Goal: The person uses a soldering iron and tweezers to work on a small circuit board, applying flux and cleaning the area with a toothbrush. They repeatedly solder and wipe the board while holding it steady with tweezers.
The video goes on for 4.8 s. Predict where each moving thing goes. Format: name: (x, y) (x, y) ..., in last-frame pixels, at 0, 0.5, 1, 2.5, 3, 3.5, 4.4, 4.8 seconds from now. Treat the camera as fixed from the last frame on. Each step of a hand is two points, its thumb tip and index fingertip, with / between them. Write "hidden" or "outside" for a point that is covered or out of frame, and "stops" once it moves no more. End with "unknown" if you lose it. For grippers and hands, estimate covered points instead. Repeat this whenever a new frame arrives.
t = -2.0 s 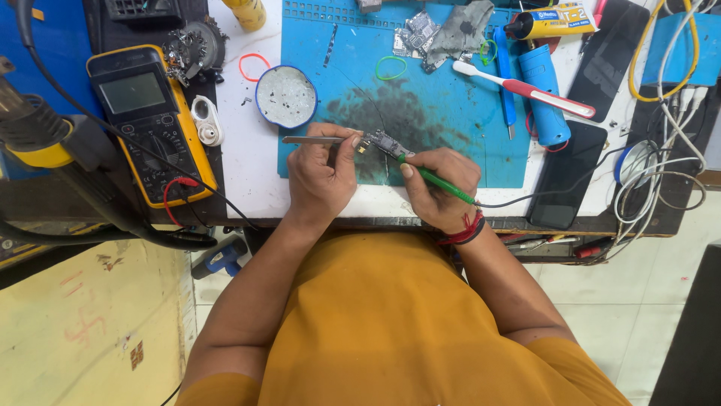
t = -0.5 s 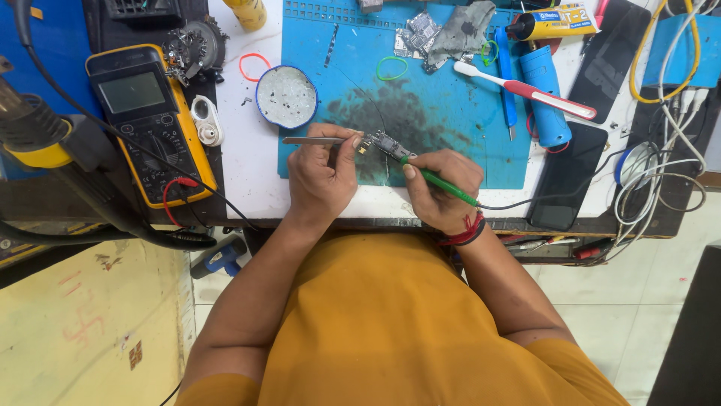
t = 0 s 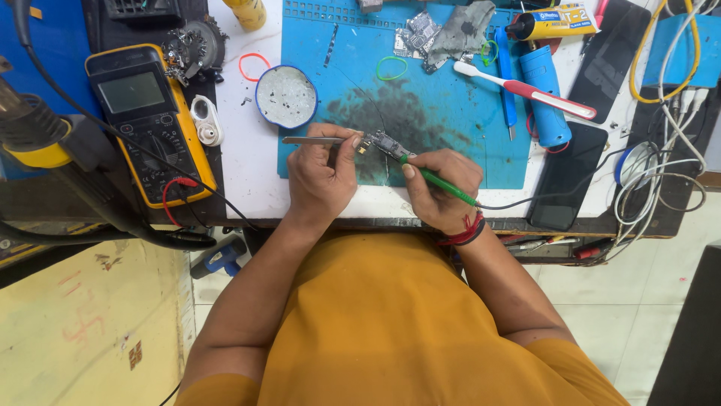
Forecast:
green soldering iron: (433, 179) (433, 179) (433, 179) (432, 179) (432, 179) (432, 179) (426, 165) (434, 127)
small circuit board: (388, 144) (387, 144) (388, 144) (387, 145) (387, 145) (387, 146) (382, 143) (390, 127)
right hand: (407, 162)/(414, 162) (407, 162)/(414, 162) (407, 163)/(414, 162) (408, 162)/(414, 162) (407, 164)/(413, 164) (407, 163)/(413, 163) (406, 160)/(406, 141) (408, 136)/(425, 99)

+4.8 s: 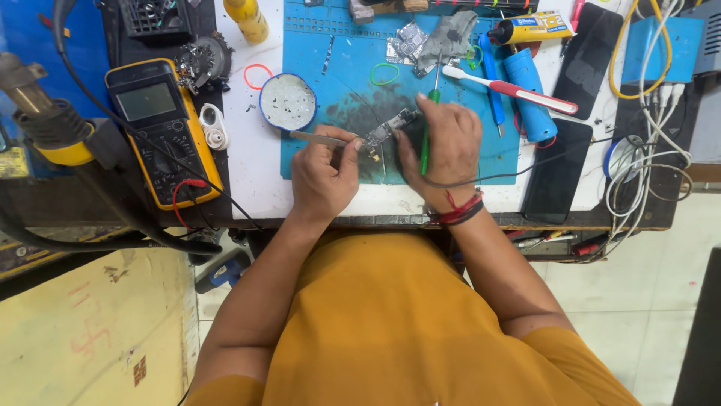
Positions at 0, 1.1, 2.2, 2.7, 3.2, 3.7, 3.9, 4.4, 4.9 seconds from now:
green soldering iron: (428, 126) (412, 158) (435, 184) stops
metal tweezers: (326, 140) (317, 144) (335, 154) stops
small circuit board: (388, 129) (365, 130) stops
right hand: (405, 137)/(418, 101) (401, 148)/(399, 126) (419, 168)/(424, 171) stops

